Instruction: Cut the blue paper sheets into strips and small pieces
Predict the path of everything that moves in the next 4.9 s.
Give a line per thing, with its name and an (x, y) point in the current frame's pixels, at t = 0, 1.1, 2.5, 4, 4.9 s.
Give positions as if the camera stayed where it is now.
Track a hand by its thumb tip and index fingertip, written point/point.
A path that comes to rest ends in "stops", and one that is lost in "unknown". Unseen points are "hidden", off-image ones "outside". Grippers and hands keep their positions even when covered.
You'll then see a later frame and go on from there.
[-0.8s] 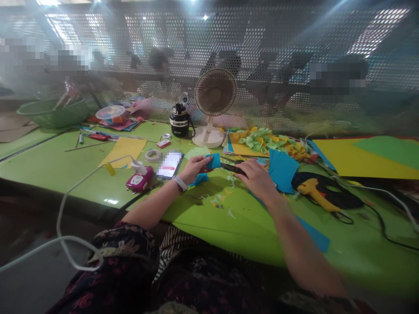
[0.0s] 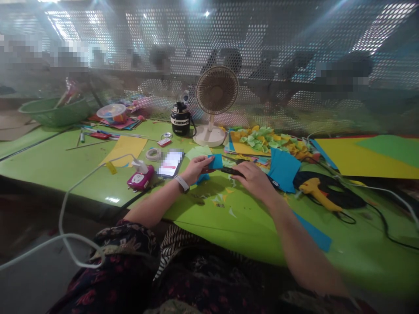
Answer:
small folded blue paper piece: (215, 162) (200, 176) stops
black stapler: (233, 170) (258, 175) stops
long blue paper strip: (309, 230) (309, 230) (287, 216) (242, 141) (241, 151)
stack of blue paper strips: hidden hidden (288, 219) (238, 155) (241, 155)
left hand: (216, 157)/(207, 162) (201, 166)/(190, 165) (205, 164)/(201, 165) (206, 165)/(201, 167) (206, 166)/(202, 168)
right hand: (233, 174)/(229, 170) (255, 169)/(256, 166) (273, 205)/(280, 202) (240, 135)/(239, 135) (238, 155)/(239, 149)

